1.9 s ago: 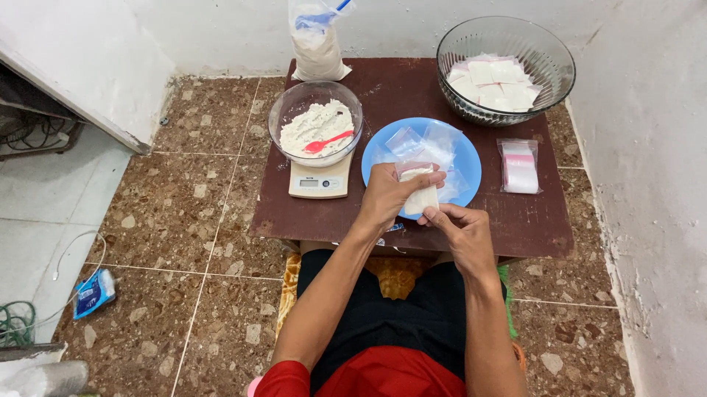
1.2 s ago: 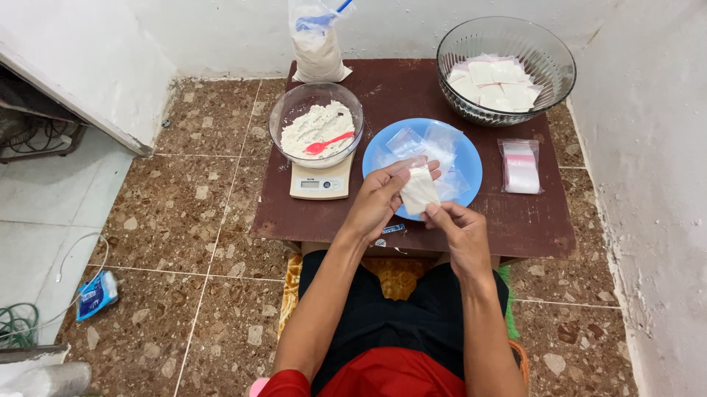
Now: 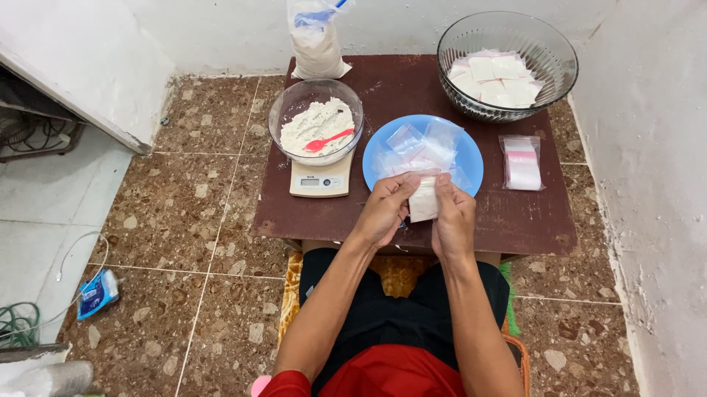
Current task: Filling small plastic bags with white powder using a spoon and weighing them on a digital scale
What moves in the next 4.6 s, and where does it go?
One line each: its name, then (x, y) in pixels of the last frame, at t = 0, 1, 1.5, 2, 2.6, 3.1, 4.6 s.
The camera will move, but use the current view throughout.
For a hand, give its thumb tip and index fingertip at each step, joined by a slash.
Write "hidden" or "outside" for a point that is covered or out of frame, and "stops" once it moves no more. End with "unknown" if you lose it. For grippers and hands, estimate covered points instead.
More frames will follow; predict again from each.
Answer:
small zip bag of white powder: (423, 197) (420, 198) (416, 195) (416, 198) (417, 199) (415, 201) (446, 211)
left hand: (419, 178)/(432, 170) (421, 170)/(431, 169) (397, 160)/(426, 167) (382, 160)/(428, 164) (374, 160)/(428, 164) (372, 160)/(426, 162) (450, 254)/(447, 202)
right hand: (442, 178)/(424, 191) (438, 181)/(418, 184) (457, 194)/(428, 180) (461, 199)/(428, 183) (468, 202)/(430, 180) (472, 204)/(430, 178) (506, 208)/(458, 163)

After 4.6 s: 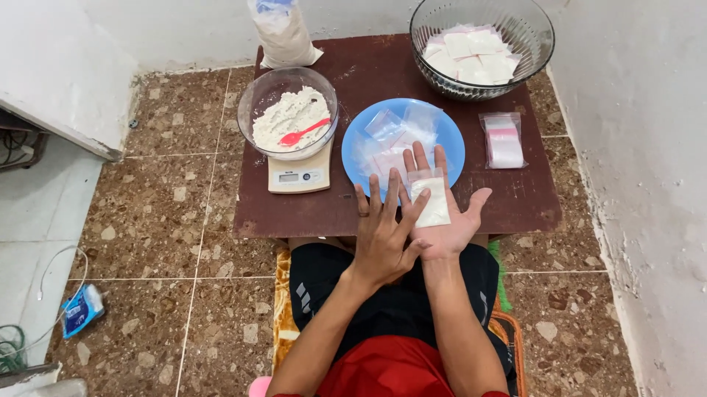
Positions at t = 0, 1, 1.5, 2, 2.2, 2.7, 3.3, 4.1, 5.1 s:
small zip bag of white powder: (430, 198) (429, 192) (423, 189) (424, 164) (428, 159) (425, 131) (493, 10) hidden hidden
left hand: (436, 244)/(429, 190) (439, 278)/(437, 209) (411, 208)/(401, 167) (397, 159)/(391, 148) (404, 145)/(399, 138) (420, 103)/(418, 105) (399, 89)/(404, 94) (377, 114)/(380, 112) (376, 147)/(376, 126)
right hand: (491, 191)/(439, 147) (492, 183)/(437, 140) (484, 177)/(431, 139) (487, 150)/(434, 113) (489, 145)/(439, 109) (445, 107)/(422, 98) (487, 2)/(486, 5) (428, 70)/(425, 62) (406, 109)/(407, 96)

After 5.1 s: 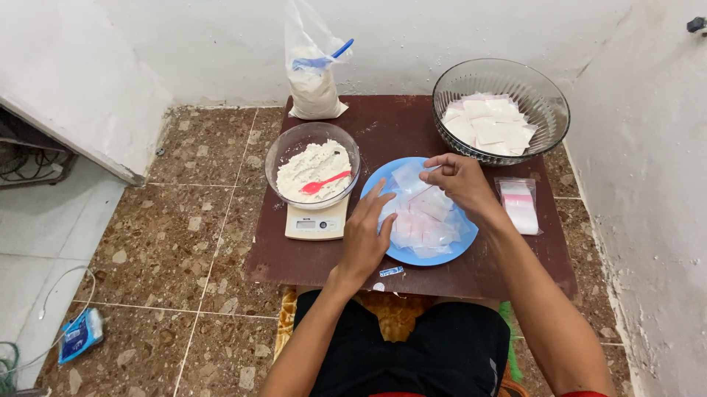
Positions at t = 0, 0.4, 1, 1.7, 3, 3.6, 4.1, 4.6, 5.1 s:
small clear zip bag: (425, 184) (415, 208) (407, 217) (392, 203) (390, 197) (394, 198) (387, 211) (397, 216) (387, 220)
left hand: (394, 214)/(396, 194) (409, 211)/(410, 207) (402, 220)/(407, 225) (399, 213)/(399, 216) (385, 217)/(392, 211) (387, 216)/(391, 210) (381, 220)/(379, 231) (406, 231)/(396, 200) (400, 226)/(388, 202)
right hand: (424, 178)/(426, 165) (423, 198)/(420, 195) (422, 215)/(418, 213) (403, 224)/(403, 221) (397, 217)/(398, 212) (396, 215)/(393, 215) (402, 209)/(407, 213) (403, 218)/(404, 221) (398, 220)/(393, 218)

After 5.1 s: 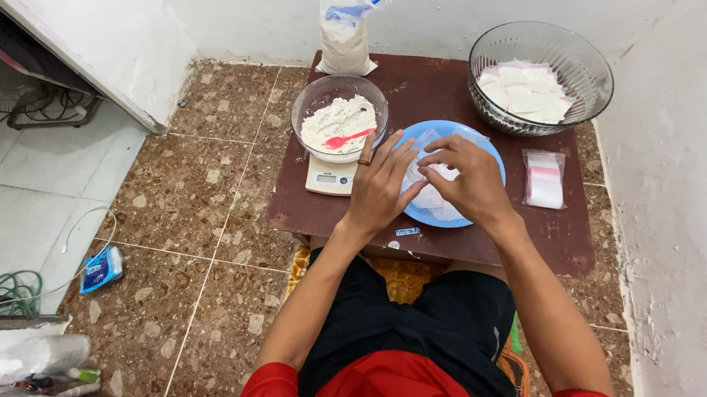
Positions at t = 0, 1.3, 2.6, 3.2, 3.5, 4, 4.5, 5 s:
small clear zip bag: (415, 169) (374, 141) (288, 102) (275, 97) (273, 100) (289, 102) (319, 102) (313, 105)
red plastic spoon: (348, 138) (348, 138) (335, 143) (327, 121) (322, 108) (319, 102) (345, 76) (321, 78)
left hand: (427, 178)/(418, 150) (391, 162)/(380, 124) (299, 108)/(289, 90) (284, 104)/(276, 87) (283, 109)/(272, 92) (303, 111)/(279, 89) (337, 113)/(316, 88) (329, 112)/(309, 90)
right hand: (428, 169)/(423, 167) (388, 147)/(374, 141) (350, 140)/(352, 134) (340, 127)/(339, 125) (339, 107)/(339, 109) (327, 105)/(324, 102) (356, 81)/(352, 77) (339, 71)/(340, 84)

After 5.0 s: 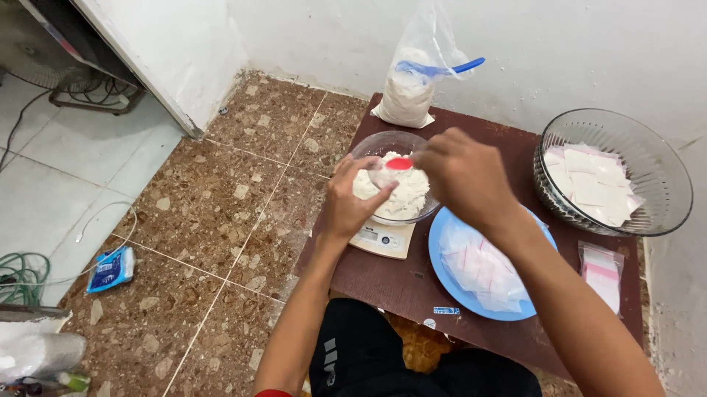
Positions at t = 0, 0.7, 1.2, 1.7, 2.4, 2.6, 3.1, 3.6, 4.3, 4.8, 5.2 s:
small clear zip bag: (380, 175) (332, 165) (337, 165) (378, 174) (385, 183) (378, 175) (371, 176) (408, 185) (442, 187) (500, 191) (550, 168)
red plastic spoon: (405, 163) (371, 193) (374, 182) (420, 165) (393, 179) (409, 162) (410, 199) (429, 189) stops
left hand: (396, 186)/(379, 159) (343, 175)/(327, 155) (349, 176)/(333, 156) (390, 187)/(374, 160) (401, 193)/(388, 165) (386, 189)/(373, 164) (384, 189)/(367, 163) (420, 194)/(406, 168) (435, 193)/(427, 172) (491, 183)/(489, 178) (541, 154)/(543, 154)
right hand: (424, 158)/(421, 169) (382, 196)/(382, 194) (381, 185)/(377, 182) (429, 166)/(423, 161) (415, 180)/(414, 185) (431, 161)/(424, 168) (423, 197)/(424, 196) (419, 195)/(415, 184) (466, 175)/(464, 171) (529, 184)/(532, 178) (572, 169)/(572, 156)

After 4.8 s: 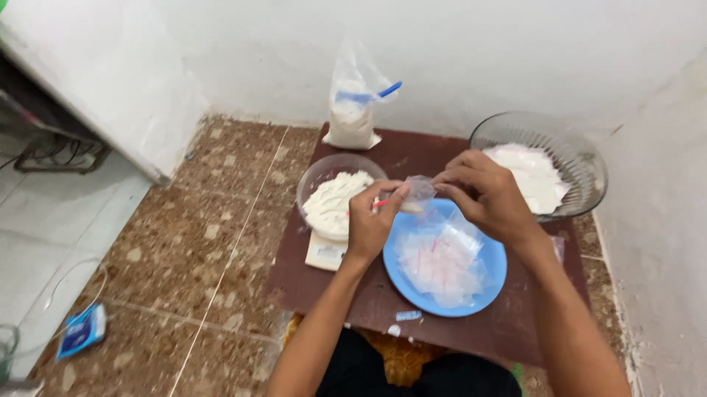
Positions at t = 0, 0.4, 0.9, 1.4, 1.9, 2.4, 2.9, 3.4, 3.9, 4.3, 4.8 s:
small clear zip bag: (416, 194) (456, 169) (478, 137) (470, 137) (470, 138) (472, 138) (473, 140) (477, 144) (490, 135) (469, 128) (463, 124)
left hand: (408, 189)/(408, 184) (446, 158)/(449, 157) (470, 127)/(472, 127) (462, 126)/(464, 126) (464, 129)/(464, 129) (469, 131)/(467, 132) (470, 130)/(471, 130) (474, 133)/(475, 135) (493, 140)/(493, 132) (473, 126)/(476, 125) (472, 141)/(465, 128)
right hand: (437, 184)/(437, 179) (474, 168)/(472, 156) (497, 132)/(487, 134) (485, 132)/(480, 131) (484, 134)/(480, 132) (479, 136)/(478, 134) (479, 138)/(479, 137) (486, 143)/(487, 140) (505, 128)/(502, 134) (500, 121)/(492, 122) (470, 144)/(466, 145)

